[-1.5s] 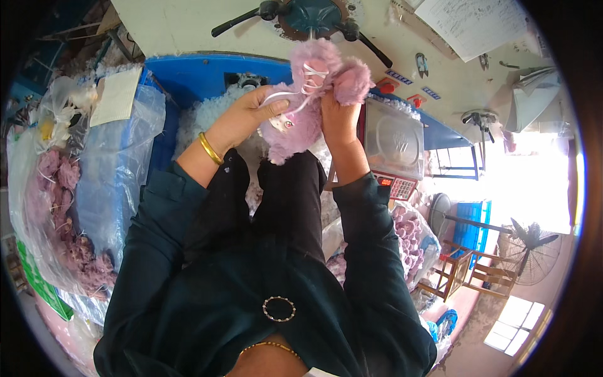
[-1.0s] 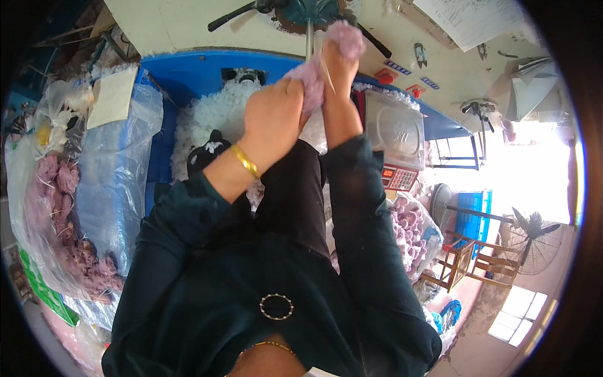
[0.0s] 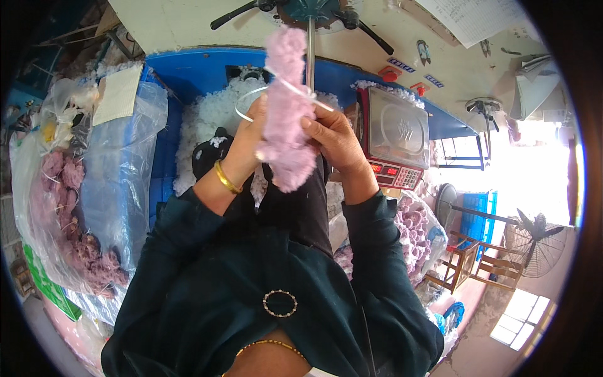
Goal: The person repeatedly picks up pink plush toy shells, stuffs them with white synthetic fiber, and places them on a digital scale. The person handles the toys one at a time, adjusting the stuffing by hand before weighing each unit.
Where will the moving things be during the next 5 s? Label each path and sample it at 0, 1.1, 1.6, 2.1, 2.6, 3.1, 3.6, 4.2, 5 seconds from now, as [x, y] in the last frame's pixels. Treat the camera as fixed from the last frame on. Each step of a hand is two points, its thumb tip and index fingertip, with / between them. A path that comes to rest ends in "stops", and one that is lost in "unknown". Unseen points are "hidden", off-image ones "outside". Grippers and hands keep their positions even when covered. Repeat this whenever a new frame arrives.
pink plush bunny toy: [287, 118] [293, 86] [292, 76] [297, 69] [298, 82] [308, 61] [294, 56] [304, 87] [288, 71]
left hand: [270, 101]/[289, 100] [304, 128]/[289, 115] [309, 96]/[306, 107] [305, 78]/[295, 85] [299, 105]/[305, 100] [301, 95]/[308, 82] [304, 93]/[305, 75] [311, 90]/[310, 83] [303, 98]/[300, 82]
right hand: [299, 125]/[292, 118] [309, 78]/[319, 87] [302, 52]/[313, 60] [300, 36]/[309, 45] [314, 91]/[322, 101] [312, 71]/[311, 75] [315, 64]/[318, 79] [331, 84]/[332, 81] [294, 93]/[311, 68]

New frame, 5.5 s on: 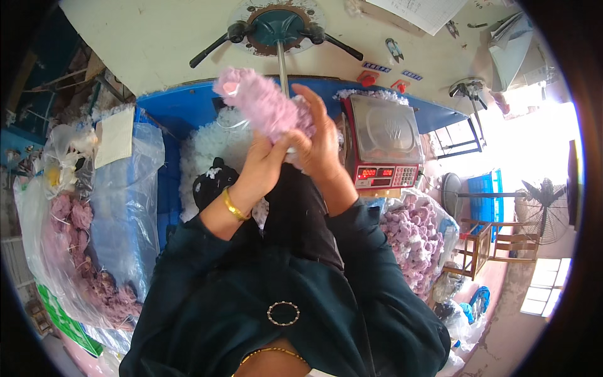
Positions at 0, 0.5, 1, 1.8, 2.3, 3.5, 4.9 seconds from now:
pink plush bunny toy: [270, 109] [280, 101] [271, 96] [282, 109] [380, 133] hidden hidden
left hand: [283, 129]/[283, 112] [283, 123]/[282, 108] [283, 105]/[274, 100] [289, 122]/[274, 119] [259, 166]/[274, 166] [140, 226]/[131, 225] [238, 201]/[237, 186]
right hand: [274, 129]/[299, 86] [274, 125]/[303, 85] [282, 84]/[293, 77] [287, 97]/[292, 94] [375, 129]/[377, 118] [400, 182]/[404, 175] [277, 192]/[262, 163]

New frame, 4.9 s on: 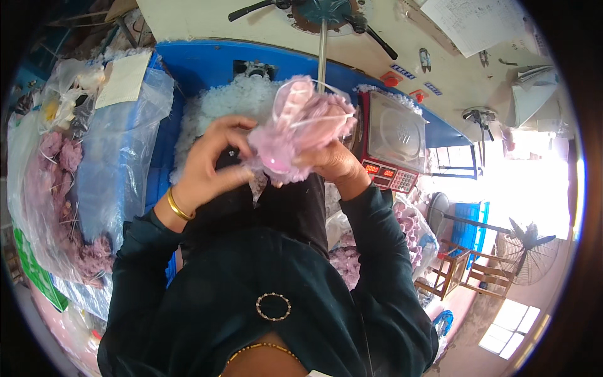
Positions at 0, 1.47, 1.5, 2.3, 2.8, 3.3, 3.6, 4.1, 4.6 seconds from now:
pink plush bunny toy: [297, 132] [305, 74] [313, 69] [337, 76] [320, 84] [312, 113] [290, 109] [305, 60] [305, 61]
left hand: [249, 163]/[252, 147] [303, 66]/[311, 59] [303, 63]/[311, 60] [307, 102]/[301, 90] [308, 111]/[293, 95] [283, 85]/[298, 91] [300, 97]/[313, 101] [323, 105]/[302, 96] [300, 63]/[299, 77]
right hand: [293, 161]/[281, 129] [317, 64]/[327, 56] [316, 56]/[325, 53] [318, 72]/[342, 58] [330, 46]/[333, 46] [330, 105]/[309, 102] [293, 143]/[313, 140] [310, 55]/[323, 58] [311, 37]/[323, 48]

